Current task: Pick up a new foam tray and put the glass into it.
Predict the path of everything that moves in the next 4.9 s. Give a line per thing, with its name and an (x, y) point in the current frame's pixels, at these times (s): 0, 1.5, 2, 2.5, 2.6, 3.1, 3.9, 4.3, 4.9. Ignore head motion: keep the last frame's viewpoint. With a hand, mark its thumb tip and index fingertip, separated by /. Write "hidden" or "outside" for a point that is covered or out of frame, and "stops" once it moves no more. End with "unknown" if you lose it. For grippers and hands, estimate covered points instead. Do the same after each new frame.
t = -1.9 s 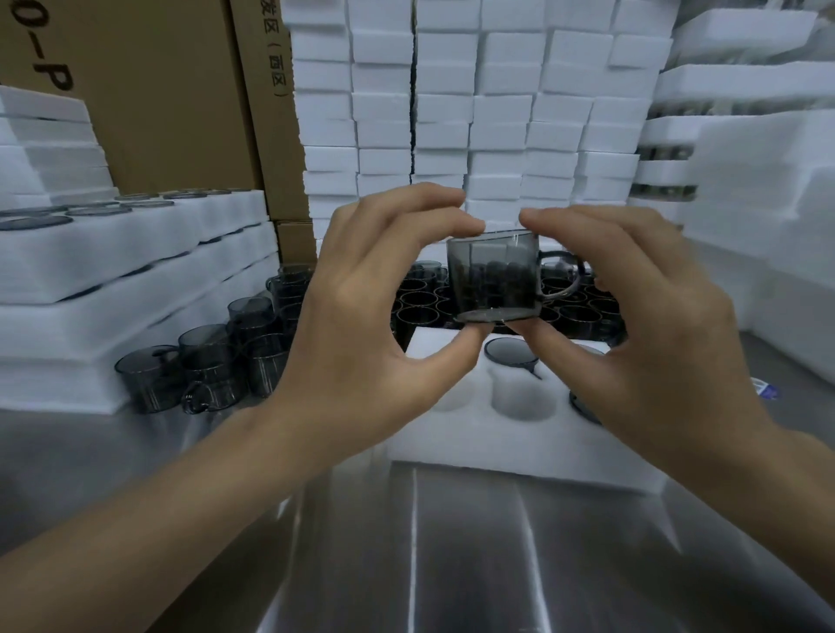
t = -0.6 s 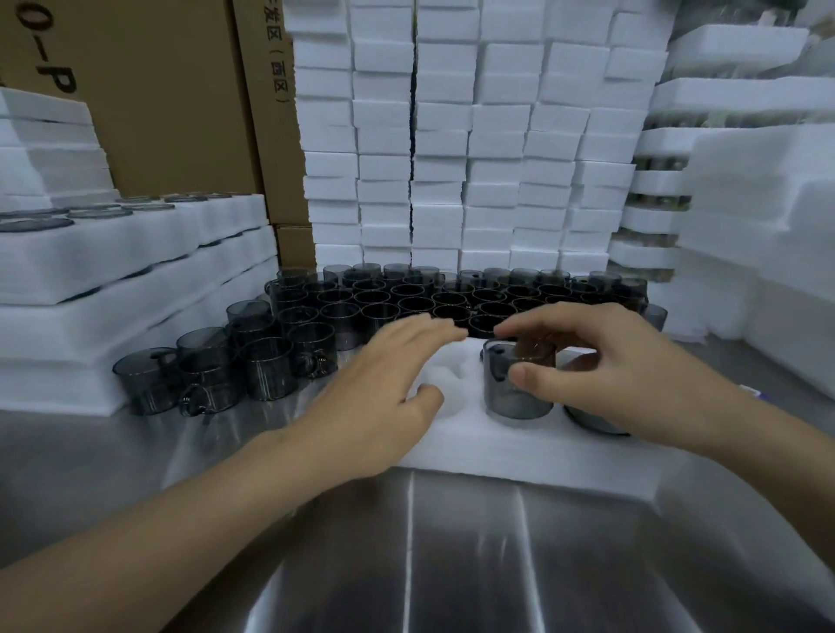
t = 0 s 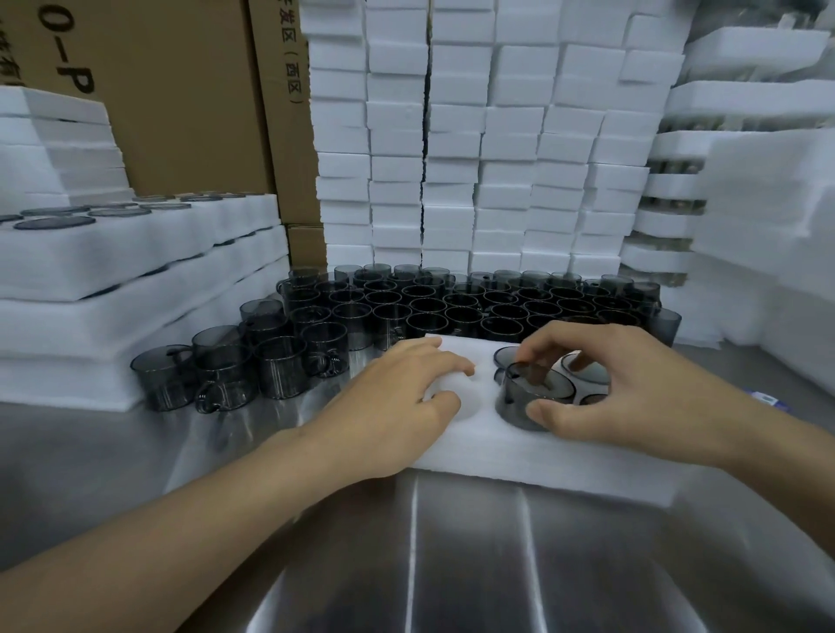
smoky glass cup with handle: (325, 350) (336, 347) (371, 361) (371, 237) (372, 230) (398, 199) (441, 254) (516, 272) (526, 295)
left hand: (444, 394)/(475, 366) (349, 356)/(345, 314) (388, 380)/(381, 319) (362, 272)/(363, 197) (363, 266)/(364, 192) (420, 241)/(386, 192) (444, 244)/(446, 264) (522, 320)/(481, 231) (524, 339)/(503, 241)
right hand: (538, 413)/(514, 369) (523, 409)/(514, 384) (522, 407)/(515, 384) (522, 406)/(514, 385) (523, 407)/(515, 386) (520, 407)/(515, 385) (505, 393)/(500, 321) (537, 324)/(566, 227) (528, 334)/(551, 235)

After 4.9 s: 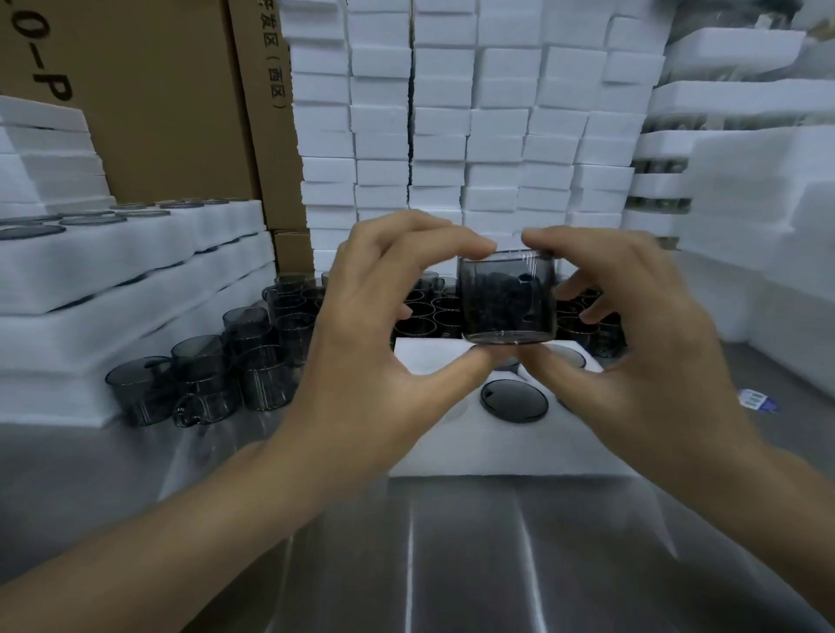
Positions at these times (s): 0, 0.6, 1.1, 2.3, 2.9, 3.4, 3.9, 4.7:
smoky glass cup with handle: (506, 296) (490, 308) (493, 310) (433, 375) (435, 385) (436, 386) (434, 387) (433, 396)
left hand: (508, 342)/(484, 241) (486, 350)/(460, 271) (449, 309)/(457, 272) (410, 347)/(427, 325) (411, 363)/(438, 344) (407, 335)/(445, 344) (417, 349)/(437, 356) (417, 335)/(417, 379)
right hand: (514, 337)/(535, 234) (518, 339)/(523, 251) (508, 351)/(532, 278) (484, 378)/(456, 358) (481, 390)/(451, 386) (478, 396)/(452, 387) (476, 401)/(451, 381) (466, 416)/(454, 412)

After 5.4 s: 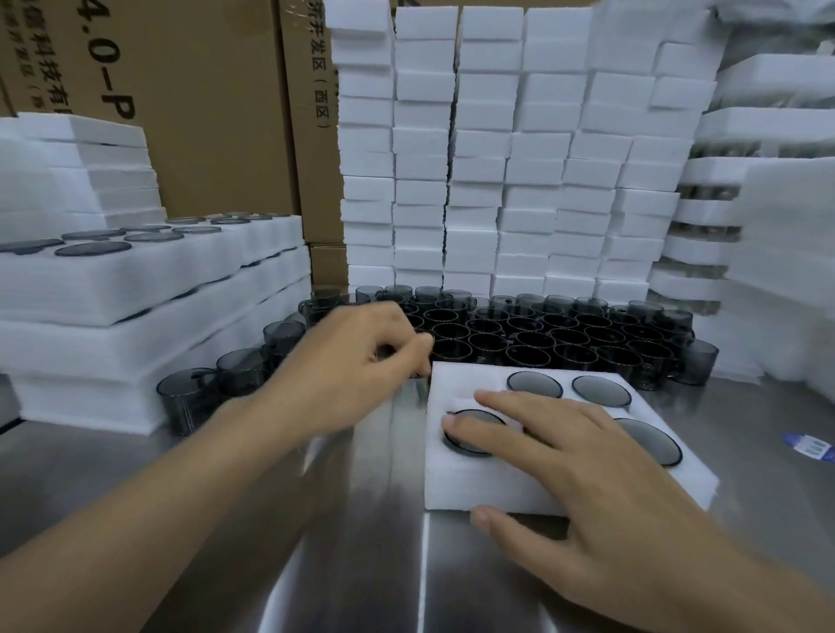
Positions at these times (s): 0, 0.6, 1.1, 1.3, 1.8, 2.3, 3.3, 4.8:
smoky glass cup with handle: (316, 397) (319, 400) (369, 394) (371, 404) (411, 260) (418, 251) (391, 247) (608, 354)
left hand: (433, 335)/(427, 373) (358, 357)/(354, 377) (400, 395)/(392, 360) (395, 407)/(379, 368) (431, 293)/(404, 214) (396, 235)/(398, 240) (371, 239)/(448, 270) (531, 363)/(512, 274)
right hand: (474, 519)/(445, 420) (478, 532)/(443, 429) (482, 527)/(451, 429) (481, 525)/(445, 425) (483, 526)/(447, 425) (483, 527)/(448, 430) (485, 522)/(447, 420) (581, 355)/(628, 253)

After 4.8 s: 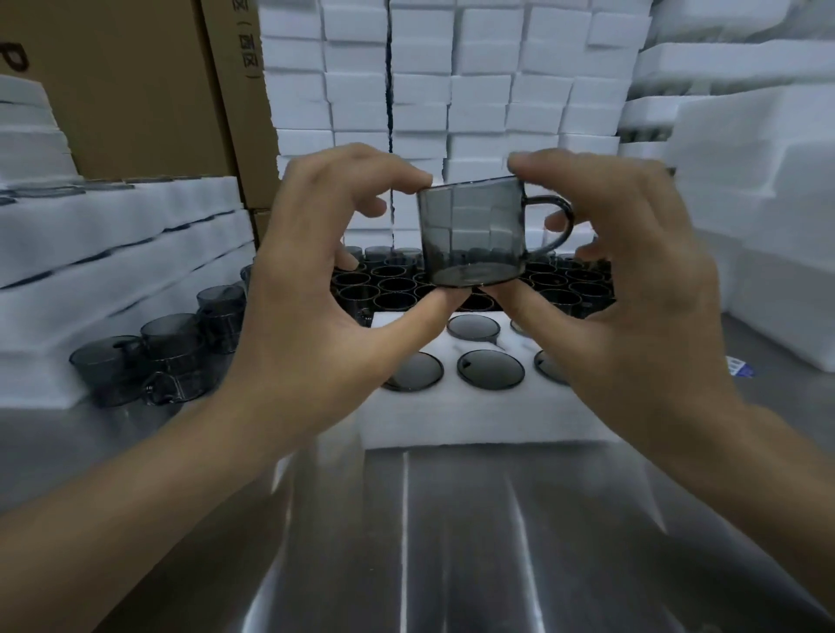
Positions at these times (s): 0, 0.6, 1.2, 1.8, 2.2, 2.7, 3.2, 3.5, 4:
smoky glass cup with handle: (472, 232) (457, 239) (414, 300) (451, 316) (421, 319) (396, 303) (396, 321) stops
left hand: (446, 287)/(413, 189) (437, 289)/(415, 215) (413, 325)/(395, 273) (429, 357)/(433, 297) (430, 365)/(442, 337) (396, 336)/(396, 291) (397, 341)/(415, 280) (392, 342)/(414, 288) (396, 334)/(413, 297)
right hand: (498, 278)/(532, 162) (477, 303)/(502, 199) (498, 336)/(478, 302) (464, 366)/(453, 281) (478, 333)/(474, 340) (400, 308)/(407, 313) (402, 327)/(414, 338) (403, 326)/(389, 329) (409, 321)/(398, 317)

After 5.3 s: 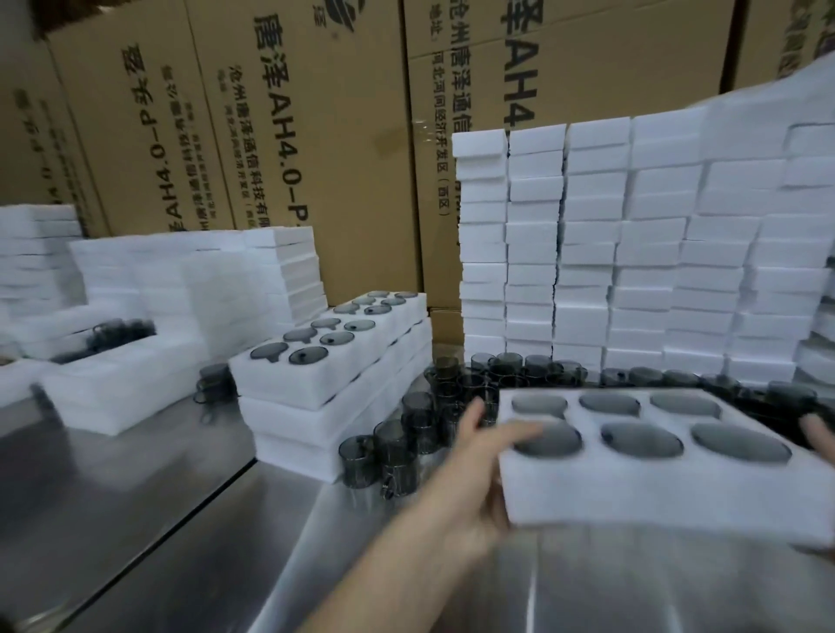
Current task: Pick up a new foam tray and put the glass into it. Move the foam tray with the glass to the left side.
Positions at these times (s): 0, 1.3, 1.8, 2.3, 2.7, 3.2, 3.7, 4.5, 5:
smoky glass cup with handle: (642, 441) hidden (377, 280) stops
smoky glass cup with handle: (547, 440) hidden (347, 280) stops
smoky glass cup with handle: (539, 405) hidden (367, 273) stops
white six-hole foam tray: (652, 457) hidden (375, 288) stops
smoky glass cup with handle: hidden (689, 464) (689, 464) (689, 464) (689, 464) (712, 498) (711, 513) (627, 397) (613, 487)

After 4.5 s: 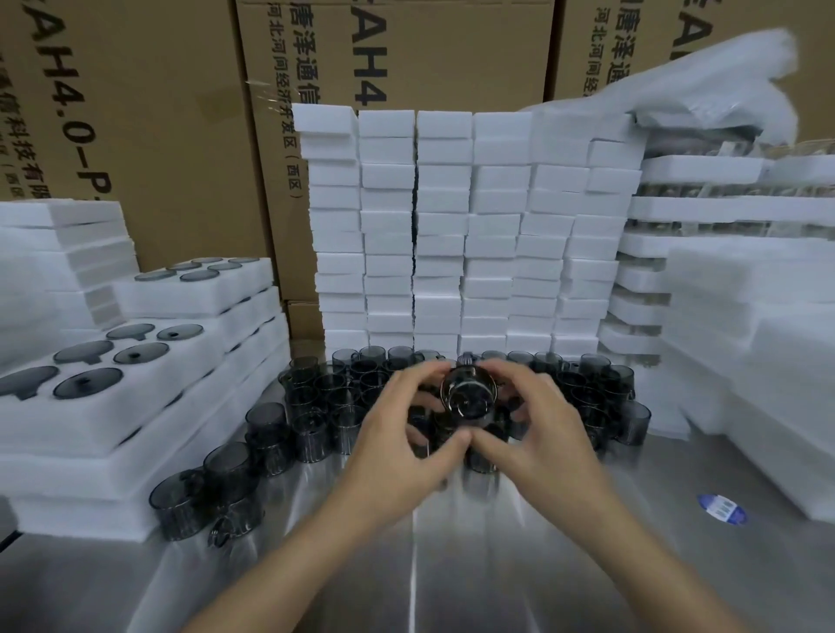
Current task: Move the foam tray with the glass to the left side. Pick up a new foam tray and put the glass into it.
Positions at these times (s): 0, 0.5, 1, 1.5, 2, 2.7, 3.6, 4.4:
smoky glass cup with handle: (470, 394) (462, 481) (449, 486) (448, 485) (362, 419) (459, 232) (505, 222) (460, 239)
white six-hole foam tray: (737, 264) (737, 264) (737, 264) (699, 237) (497, 544) (478, 518) stops
left hand: (467, 432)/(453, 368) (469, 505)/(461, 447) (459, 496)/(444, 454) (457, 497)/(444, 458) (369, 418)/(352, 397) (460, 271)/(420, 201) (422, 220)/(434, 195) (466, 281)/(430, 188)
right hand: (465, 436)/(475, 370) (455, 516)/(465, 463) (646, 282)/(658, 243) (637, 237)/(657, 203) (352, 577)/(371, 504) (489, 290)/(513, 194) (485, 261)/(506, 237) (498, 271)/(438, 260)

